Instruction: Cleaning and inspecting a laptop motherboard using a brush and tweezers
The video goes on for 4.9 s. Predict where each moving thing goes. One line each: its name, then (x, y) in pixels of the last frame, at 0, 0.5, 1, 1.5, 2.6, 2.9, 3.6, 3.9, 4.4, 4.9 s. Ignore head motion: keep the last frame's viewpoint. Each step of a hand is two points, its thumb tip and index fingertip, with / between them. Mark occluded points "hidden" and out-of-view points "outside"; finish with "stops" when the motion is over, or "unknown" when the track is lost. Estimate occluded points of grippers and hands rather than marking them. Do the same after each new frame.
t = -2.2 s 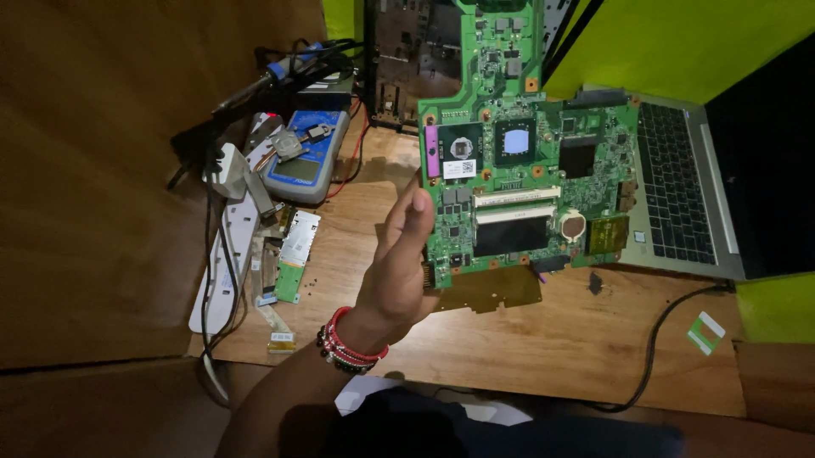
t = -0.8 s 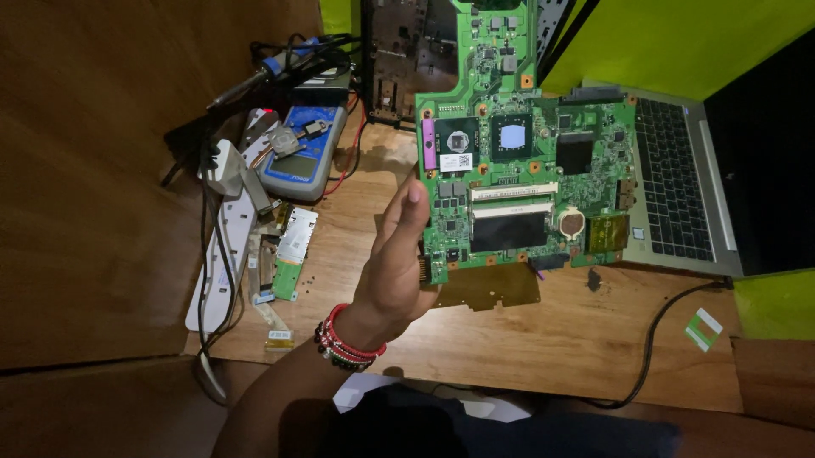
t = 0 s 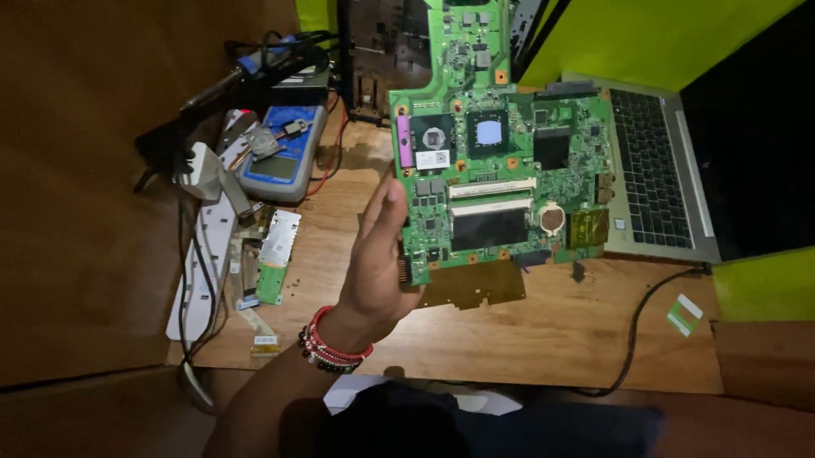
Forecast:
green laptop motherboard: (497, 165) (496, 166) (494, 166) (491, 159) (488, 171) (510, 141) (507, 151) (510, 154) (508, 157) (536, 158)
black tweezers: hidden hidden hidden hidden (606, 219) (637, 239) (658, 262) (661, 264) (655, 262) (677, 244)
left hand: (401, 199)/(417, 152) (396, 188)/(424, 155) (407, 198)/(419, 144) (459, 237)/(464, 175) (465, 209)/(457, 153) (410, 176)/(355, 121) (385, 194)/(325, 144) (386, 200)/(323, 136) (387, 199)/(325, 144) (411, 221)/(369, 156)

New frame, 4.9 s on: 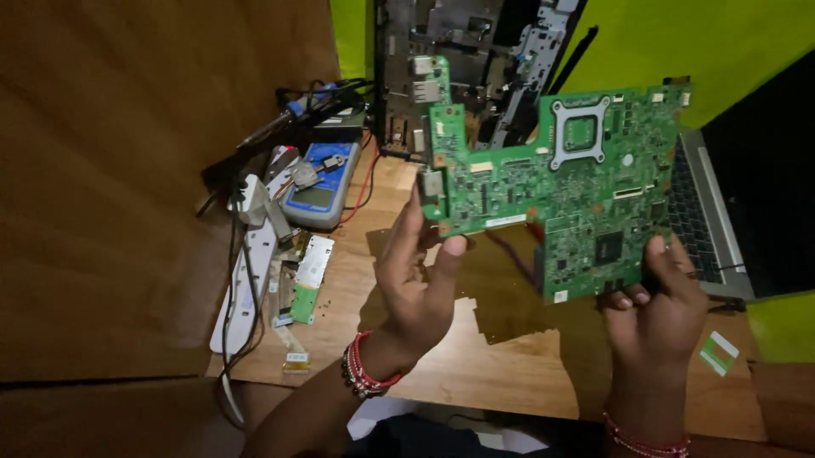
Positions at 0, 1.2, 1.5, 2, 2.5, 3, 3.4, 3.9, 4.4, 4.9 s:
green laptop motherboard: (567, 188) (549, 198) (551, 201) (539, 204) (538, 207) (525, 234) (490, 216) (476, 218) (487, 234) (489, 234)
black tweezers: (707, 271) hidden hidden (637, 252) (639, 253) (656, 249) (671, 246) (557, 341) (553, 361) (555, 347)
left hand: (456, 241)/(419, 185) (483, 267)/(452, 207) (490, 271)/(462, 213) (492, 279)/(467, 219) (494, 284)/(469, 224) (437, 201)/(537, 226) (458, 234)/(487, 201) (453, 232)/(454, 213) (461, 240)/(506, 236) (464, 241)/(516, 249)
right hand: (657, 242)/(665, 250) (614, 237)/(608, 235) (608, 236)/(604, 239) (599, 235)/(579, 226) (601, 235)/(583, 227) (622, 228)/(603, 228) (681, 224)/(657, 225) (568, 365)/(568, 346) (502, 327)/(512, 331) (517, 324)/(519, 329)

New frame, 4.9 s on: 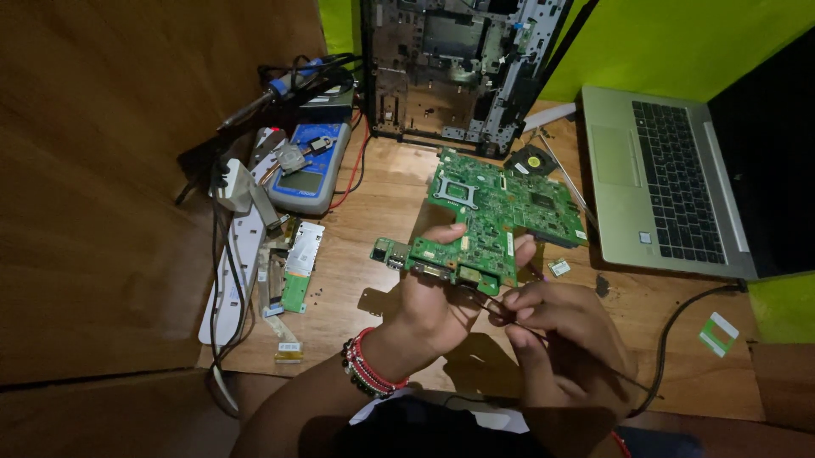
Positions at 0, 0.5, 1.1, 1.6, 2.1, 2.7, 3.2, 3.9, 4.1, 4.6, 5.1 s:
green laptop motherboard: (488, 218) (488, 217) (490, 218) (489, 218) (488, 219) (485, 217) (480, 213) (475, 213) (474, 211) (471, 209) (464, 210)
black tweezers: (558, 340) (567, 342) (570, 341) (572, 355) (581, 337) (575, 343) (571, 355) (565, 365) (576, 365) (577, 355) (559, 359)
left hand: (460, 226)/(516, 232) (463, 228)/(515, 233) (464, 227)/(511, 230) (463, 226)/(510, 227) (467, 227)/(517, 235) (466, 225)/(521, 235) (465, 224)/(516, 233) (460, 221)/(502, 215) (459, 221)/(499, 213) (459, 220)/(500, 214) (450, 221)/(488, 212)
right hand: (517, 315)/(520, 320) (522, 322)/(526, 322) (522, 319)/(525, 321) (533, 328)/(533, 326) (540, 319)/(558, 313) (531, 320)/(539, 326) (526, 320)/(533, 342) (549, 337)/(559, 350) (536, 328)/(537, 337) (534, 323)/(543, 333) (513, 318)/(530, 331)

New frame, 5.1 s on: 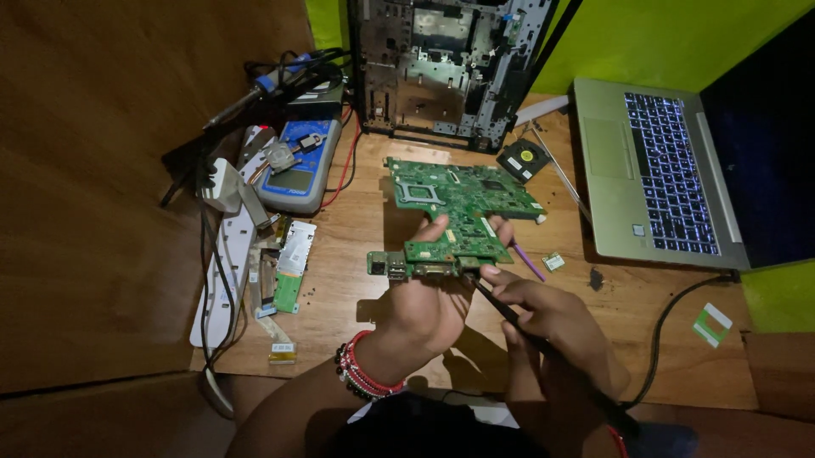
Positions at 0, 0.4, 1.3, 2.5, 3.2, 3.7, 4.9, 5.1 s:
black tweezers: (554, 356) (582, 341) (569, 361) (537, 356) (564, 364) (542, 363) (556, 368) (561, 367)
right hand: (508, 315)/(525, 328) (533, 315)/(551, 321) (523, 327)/(518, 335) (508, 321)/(498, 314) (525, 331)/(525, 328) (515, 322)/(502, 318) (520, 332)/(514, 332) (523, 335)/(517, 333)

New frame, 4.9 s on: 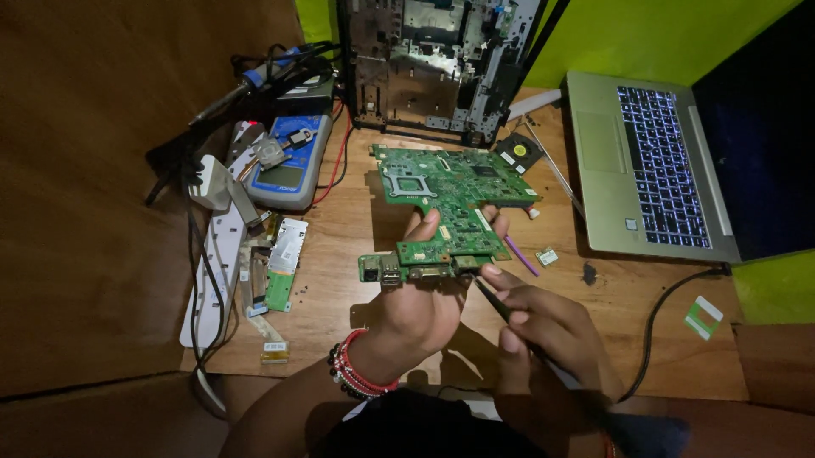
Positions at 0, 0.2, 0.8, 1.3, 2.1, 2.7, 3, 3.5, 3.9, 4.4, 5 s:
left hand: (432, 215)/(467, 196) (435, 215)/(467, 194) (434, 215)/(466, 197) (434, 216)/(471, 199) (435, 218)/(466, 194) (437, 213)/(475, 198) (435, 216)/(474, 197) (436, 216)/(473, 199) (435, 215)/(480, 199) (436, 214)/(484, 198) (434, 216)/(471, 196)
right hand: (517, 329)/(510, 329) (519, 332)/(513, 330) (514, 331)/(505, 335) (523, 334)/(515, 334) (521, 337)/(510, 332) (521, 339)/(513, 321) (525, 339)/(518, 325) (523, 333)/(510, 326) (520, 339)/(513, 329) (534, 339)/(520, 339) (526, 338)/(514, 337)

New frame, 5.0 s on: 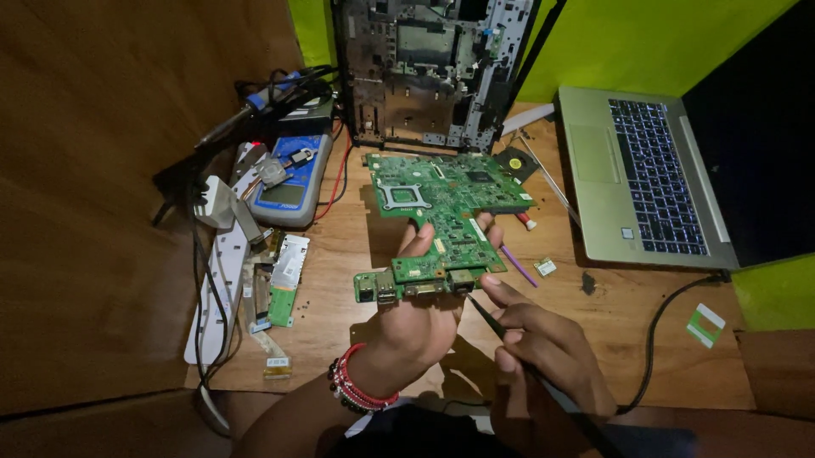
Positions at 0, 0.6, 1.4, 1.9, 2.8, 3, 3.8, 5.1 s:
black tweezers: (536, 375) (539, 379) (517, 363) (532, 379) (530, 375) (503, 354) (540, 378) (529, 370)
right hand: (512, 345)/(501, 345) (515, 348)/(505, 336) (498, 339)/(488, 325) (509, 350)/(499, 340) (503, 347)/(494, 338) (489, 340)/(487, 335) (520, 355)/(508, 345) (511, 347)/(502, 347)

